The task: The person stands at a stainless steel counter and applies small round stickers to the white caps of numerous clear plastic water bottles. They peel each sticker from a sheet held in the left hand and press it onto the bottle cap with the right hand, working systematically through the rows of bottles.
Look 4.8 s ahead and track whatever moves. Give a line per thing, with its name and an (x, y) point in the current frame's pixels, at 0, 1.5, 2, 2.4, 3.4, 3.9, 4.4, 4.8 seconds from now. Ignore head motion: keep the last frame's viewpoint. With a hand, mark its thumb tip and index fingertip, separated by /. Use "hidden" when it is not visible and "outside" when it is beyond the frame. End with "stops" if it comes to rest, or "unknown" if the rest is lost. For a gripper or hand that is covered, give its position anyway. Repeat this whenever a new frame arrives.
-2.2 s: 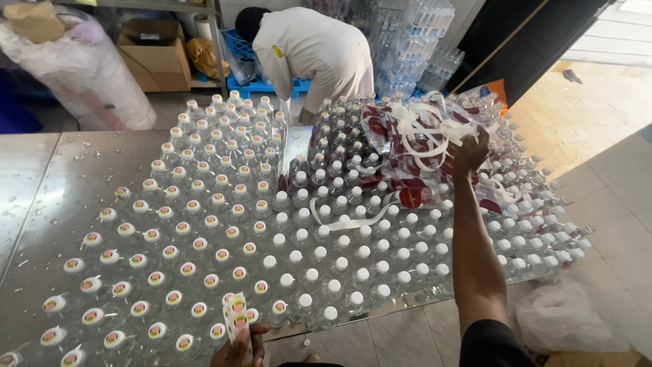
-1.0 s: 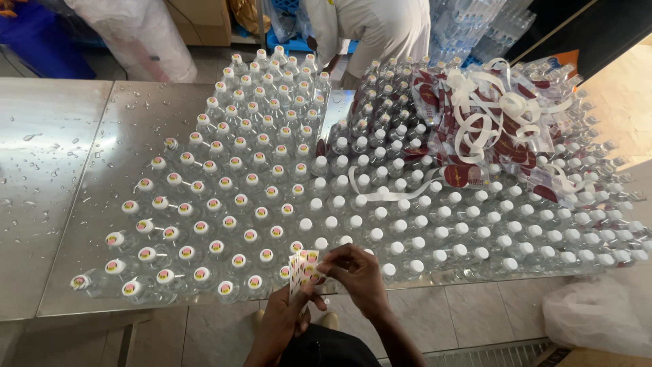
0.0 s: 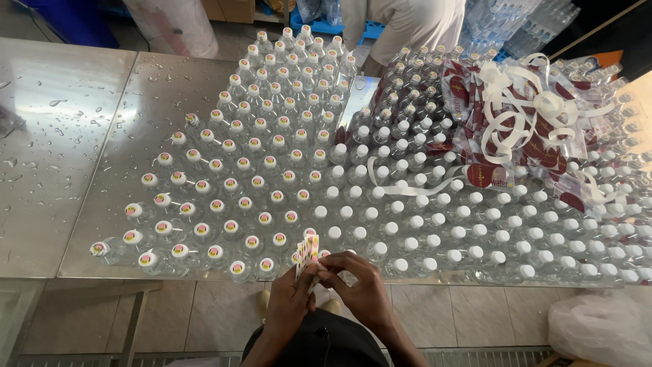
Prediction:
bunch of sticker strips: (307, 257) (274, 267) (277, 265) (278, 265) (287, 255) (298, 254) (305, 255) (295, 255)
round pink and yellow sticker: hidden hidden hidden hidden hidden hidden (316, 257) (336, 186)
left hand: (314, 266)/(320, 280) (278, 276)/(288, 280) (280, 274)/(289, 277) (283, 274)/(291, 279) (298, 257)/(308, 269) (305, 260)/(315, 270) (311, 265)/(318, 266) (297, 263)/(306, 268)
right hand: (320, 273)/(320, 262) (323, 211)/(322, 206) (323, 214)/(321, 211) (328, 222)/(321, 215) (302, 273)/(302, 260) (313, 262)/(313, 255) (321, 260)/(317, 259) (340, 189)/(339, 186)

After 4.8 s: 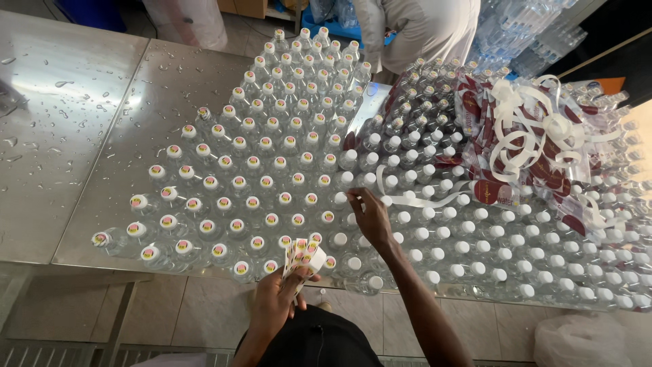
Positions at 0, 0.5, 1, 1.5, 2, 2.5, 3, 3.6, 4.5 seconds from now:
bunch of sticker strips: (303, 261) (293, 258) (295, 259) (296, 258) (288, 256) (307, 264) (314, 262) (296, 261) (289, 260)
round pink and yellow sticker: hidden hidden hidden hidden hidden hidden (326, 261) (355, 171) (347, 176)
left hand: (304, 270)/(313, 276) (294, 266)/(304, 273) (296, 266)/(304, 271) (298, 268)/(307, 275) (296, 262)/(305, 268) (311, 266)/(321, 269) (314, 270)/(322, 276) (294, 271)/(304, 277) (289, 272)/(299, 274)
right hand: (349, 197)/(348, 194) (345, 197)/(345, 195) (343, 202)/(341, 199) (341, 214)/(338, 197) (324, 263)/(323, 258) (324, 265)/(325, 259) (329, 266)/(324, 266) (356, 173)/(356, 170) (351, 178)/(349, 177)

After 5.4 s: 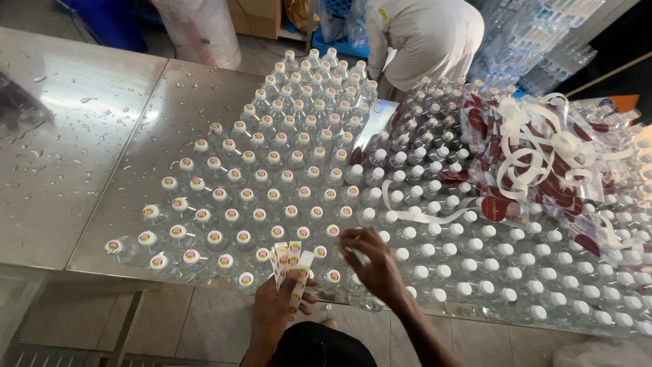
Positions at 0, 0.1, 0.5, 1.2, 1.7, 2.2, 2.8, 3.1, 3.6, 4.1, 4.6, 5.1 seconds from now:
bunch of sticker strips: (291, 267) (298, 263) (315, 268) (317, 270) (293, 273) (288, 274) (288, 275) (288, 274) (289, 276) (298, 262) (325, 277) (334, 294)
round pink and yellow sticker: hidden hidden hidden (328, 271) (362, 165) stops
left hand: (299, 271)/(306, 274) (303, 269)/(308, 280) (322, 275)/(330, 278) (321, 281)/(331, 280) (293, 283)/(304, 284) (289, 282)/(299, 286) (289, 282)/(300, 288) (288, 282)/(299, 288) (291, 282)/(301, 285) (306, 268)/(311, 278) (323, 278)/(332, 279) (325, 292)/(340, 292)
right hand: (341, 251)/(338, 245) (325, 281)/(323, 270) (331, 276)/(332, 269) (334, 272)/(332, 274) (366, 167)/(365, 164) (364, 165)/(364, 162) (363, 170)/(361, 169) (364, 179)/(360, 169) (363, 181)/(360, 166) (312, 290)/(315, 277) (338, 277)/(339, 276) (342, 286)/(339, 285)

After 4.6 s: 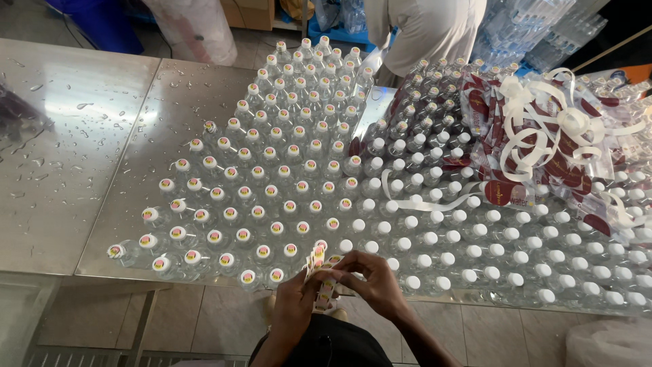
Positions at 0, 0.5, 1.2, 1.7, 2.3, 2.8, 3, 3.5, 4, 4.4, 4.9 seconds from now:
bunch of sticker strips: (321, 273) (331, 290) (296, 288) (295, 291) (299, 291) (300, 285) (314, 277) (326, 276) (333, 280) (353, 286) (339, 293)
round pink and yellow sticker: hidden (339, 277) (348, 240) (346, 244) stops
round pink and yellow sticker: hidden hidden hidden hidden hidden hidden hidden hidden hidden (362, 281) (366, 218)
left hand: (319, 274)/(329, 275) (322, 289)/(338, 287) (294, 288)/(304, 296) (292, 291)/(299, 302) (296, 290)/(302, 304) (300, 282)/(309, 287) (317, 279)/(322, 291) (328, 282)/(336, 283) (332, 287)/(333, 293) (346, 293)/(356, 283) (338, 294)/(346, 290)
right hand: (334, 274)/(335, 272) (339, 281)/(336, 281) (350, 246)/(349, 239) (348, 251)/(346, 246) (353, 259)/(346, 248) (353, 270)/(348, 259) (328, 299)/(329, 283) (340, 283)/(340, 277) (343, 287)/(343, 283) (359, 284)/(354, 283) (370, 222)/(368, 218)

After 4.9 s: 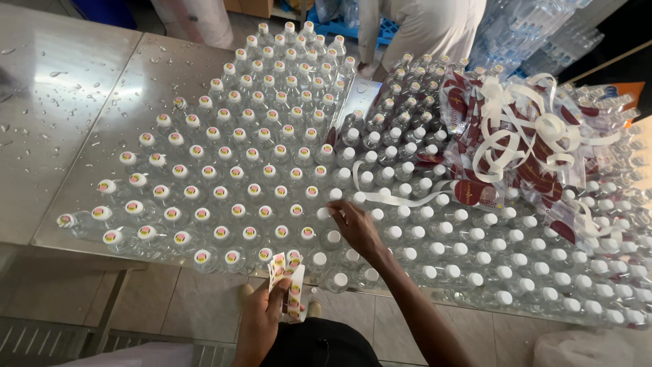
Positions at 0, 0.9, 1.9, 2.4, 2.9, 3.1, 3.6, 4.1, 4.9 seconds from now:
bunch of sticker strips: (287, 279) (268, 269) (282, 255) (321, 260) (333, 259) (334, 256) (330, 253) (311, 250) (305, 255)
round pink and yellow sticker: hidden hidden hidden hidden hidden hidden (342, 246) (341, 189) (336, 191)
left hand: (285, 280)/(297, 277) (265, 265)/(277, 273) (283, 252)/(282, 273) (322, 262)/(335, 264) (330, 266)/(339, 270) (329, 265)/(335, 269) (325, 264)/(334, 262) (306, 260)/(319, 262) (302, 261)/(313, 260)
right hand: (331, 212)/(330, 208) (325, 218)/(321, 215) (319, 251)/(318, 241) (334, 262)/(335, 254) (345, 260)/(345, 263) (343, 259)/(339, 261) (332, 257)/(330, 260) (343, 191)/(342, 189) (339, 195)/(338, 192)

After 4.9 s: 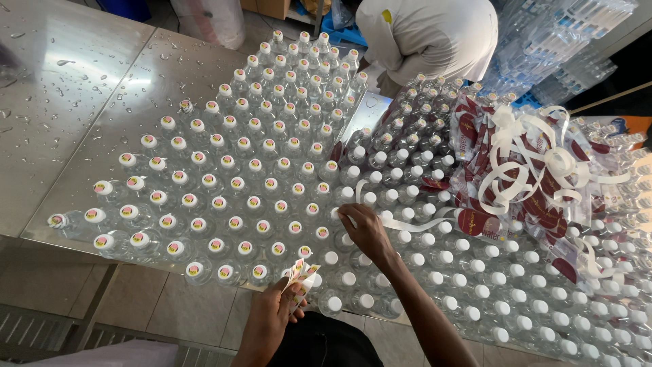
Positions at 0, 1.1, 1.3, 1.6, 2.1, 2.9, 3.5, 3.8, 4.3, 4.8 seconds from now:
bunch of sticker strips: (300, 277) (291, 269) (300, 267) (312, 271) (322, 274) (303, 285) (302, 281) (305, 280) (305, 277) (301, 264)
round pink and yellow sticker: hidden hidden hidden hidden (335, 279) (353, 189) stops
left hand: (296, 284)/(307, 282) (291, 270)/(302, 282) (303, 268)/(314, 277) (316, 273)/(323, 283) (323, 281)/(329, 281) (299, 292)/(313, 291) (296, 289)/(308, 297) (299, 287)/(312, 295) (301, 284)/(314, 285) (300, 268)/(312, 278)
right hand: (340, 216)/(339, 212) (340, 244)/(337, 232) (320, 293)/(322, 280) (330, 278)/(330, 272) (334, 280)/(332, 283) (355, 191)/(352, 186) (353, 194)/(351, 188) (349, 200)/(346, 193) (353, 204)/(350, 190) (316, 291)/(313, 274)

